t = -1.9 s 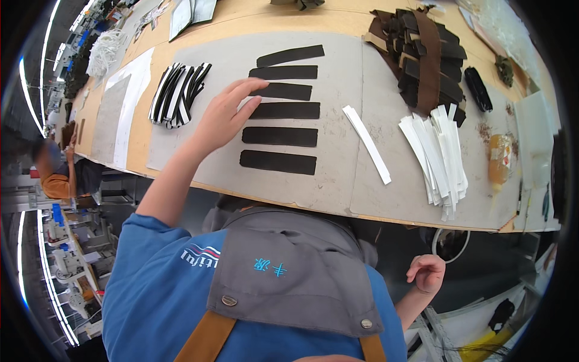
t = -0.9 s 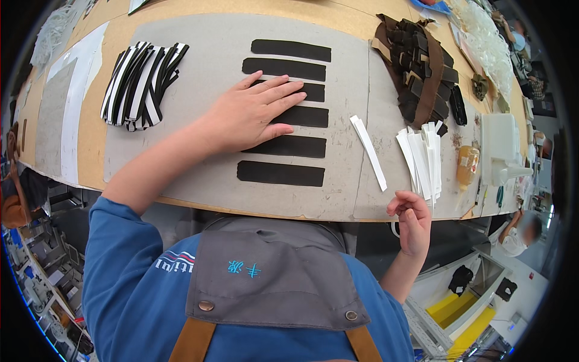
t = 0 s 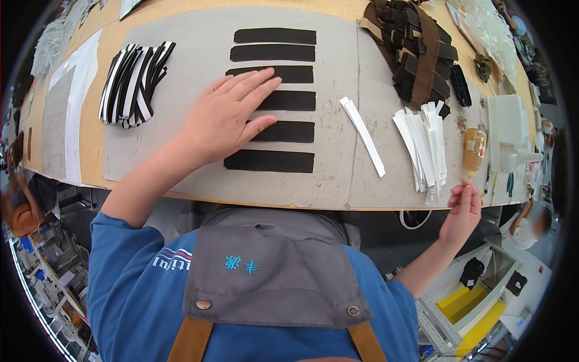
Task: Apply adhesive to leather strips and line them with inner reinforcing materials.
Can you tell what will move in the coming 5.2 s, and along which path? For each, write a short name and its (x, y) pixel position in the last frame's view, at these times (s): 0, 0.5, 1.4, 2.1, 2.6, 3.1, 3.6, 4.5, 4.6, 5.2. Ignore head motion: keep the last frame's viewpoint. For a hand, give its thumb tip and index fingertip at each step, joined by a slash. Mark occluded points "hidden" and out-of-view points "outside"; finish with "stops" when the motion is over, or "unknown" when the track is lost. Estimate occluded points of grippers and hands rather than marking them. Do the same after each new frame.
glue bottle with amber adhesive: (474, 149) (475, 150) (484, 202) (395, 207) (385, 211) (377, 214) (367, 217) (312, 212) (308, 212) (370, 221)
black leather strip: (271, 75) (254, 69) stops
black leather strip: (273, 100) (271, 99) (253, 88) stops
black leather strip: (272, 131) (272, 131) (269, 127) (268, 93) stops
left hand: (265, 113)/(276, 77) (270, 147)/(282, 109) (268, 175)/(276, 135) (258, 207)/(274, 171) (223, 185)/(233, 164) (226, 187)/(233, 171) (226, 187)/(233, 172) (228, 188)/(237, 172) (228, 189)/(237, 172) (224, 187)/(232, 175)
right hand: (467, 189)/(462, 180) (469, 160)/(483, 158) (483, 233)/(482, 168) (397, 233)/(397, 170) (371, 230)/(390, 174) (356, 232)/(387, 174) (338, 237)/(380, 173) (276, 241)/(313, 168) (270, 243)/(304, 169) (336, 241)/(382, 176)

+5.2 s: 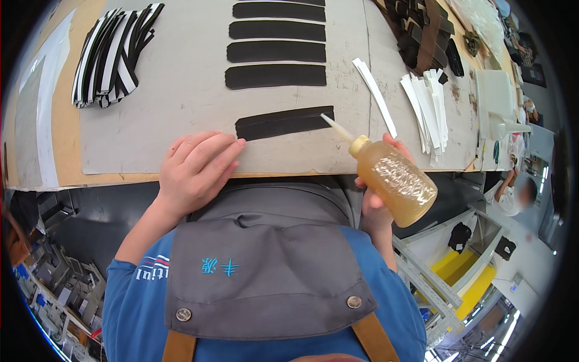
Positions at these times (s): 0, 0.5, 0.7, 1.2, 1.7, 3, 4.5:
glue bottle with amber adhesive: (395, 181) (391, 178) (370, 176) (334, 168) (413, 134) (322, 128) (334, 125)
left hand: (229, 160)/(240, 143) (229, 158)/(241, 143) (230, 158)/(242, 143) (231, 159)/(243, 144) (212, 120)/(223, 92) (218, 120)/(230, 96) (218, 120)/(230, 98)
right hand: (370, 204)/(396, 137) (371, 201)/(392, 134) (343, 206)/(371, 130) (311, 209)/(328, 116) (417, 148)/(406, 103) (272, 174)/(313, 81) (300, 157)/(329, 83)

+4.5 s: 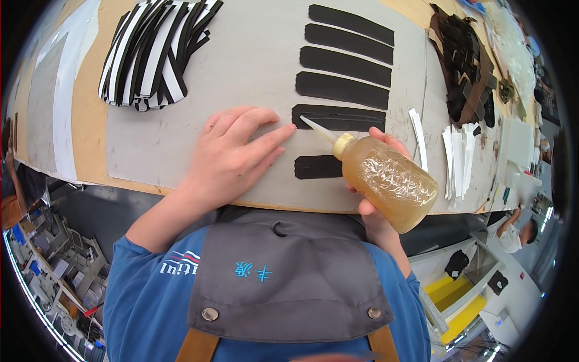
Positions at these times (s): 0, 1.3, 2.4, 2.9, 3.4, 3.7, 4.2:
glue bottle with amber adhesive: (387, 181) (437, 168) (383, 163) (443, 175) (428, 169) (403, 156) (451, 144)
left hand: (271, 148)/(289, 129) (267, 113)/(286, 97) (266, 114)/(291, 97) (263, 113)/(287, 98) (264, 113)/(288, 99) (266, 114)/(291, 100) (269, 105)/(294, 82)
right hand: (359, 212)/(385, 131) (430, 179)/(437, 136) (323, 194)/(382, 113) (429, 187)/(444, 142) (415, 184)/(427, 132) (385, 176)/(401, 111) (464, 171)/(440, 112)

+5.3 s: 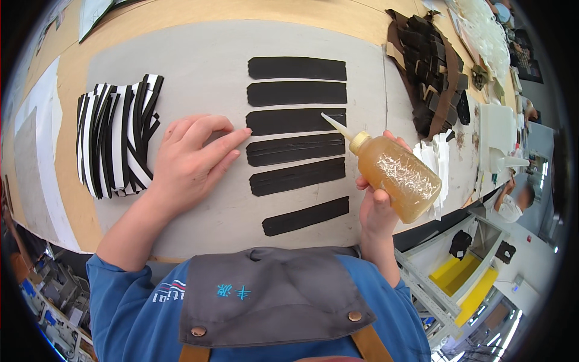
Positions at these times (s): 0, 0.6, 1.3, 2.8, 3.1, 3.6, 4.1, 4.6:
glue bottle with amber adhesive: (398, 177) (344, 180) (410, 182) (436, 147) (426, 147) (415, 147) (380, 141) (342, 149)
left hand: (231, 151)/(243, 134) (228, 153)/(246, 134) (226, 151)/(243, 135) (228, 136)/(245, 105) (229, 128)/(246, 101) (226, 125)/(241, 106) (230, 125)/(243, 107) (233, 127)/(246, 108)
right hand: (381, 198)/(396, 136) (299, 215)/(339, 124) (386, 202)/(411, 144) (458, 172)/(425, 120) (437, 160)/(418, 127) (403, 155)/(413, 117) (360, 159)/(374, 102) (295, 182)/(336, 98)

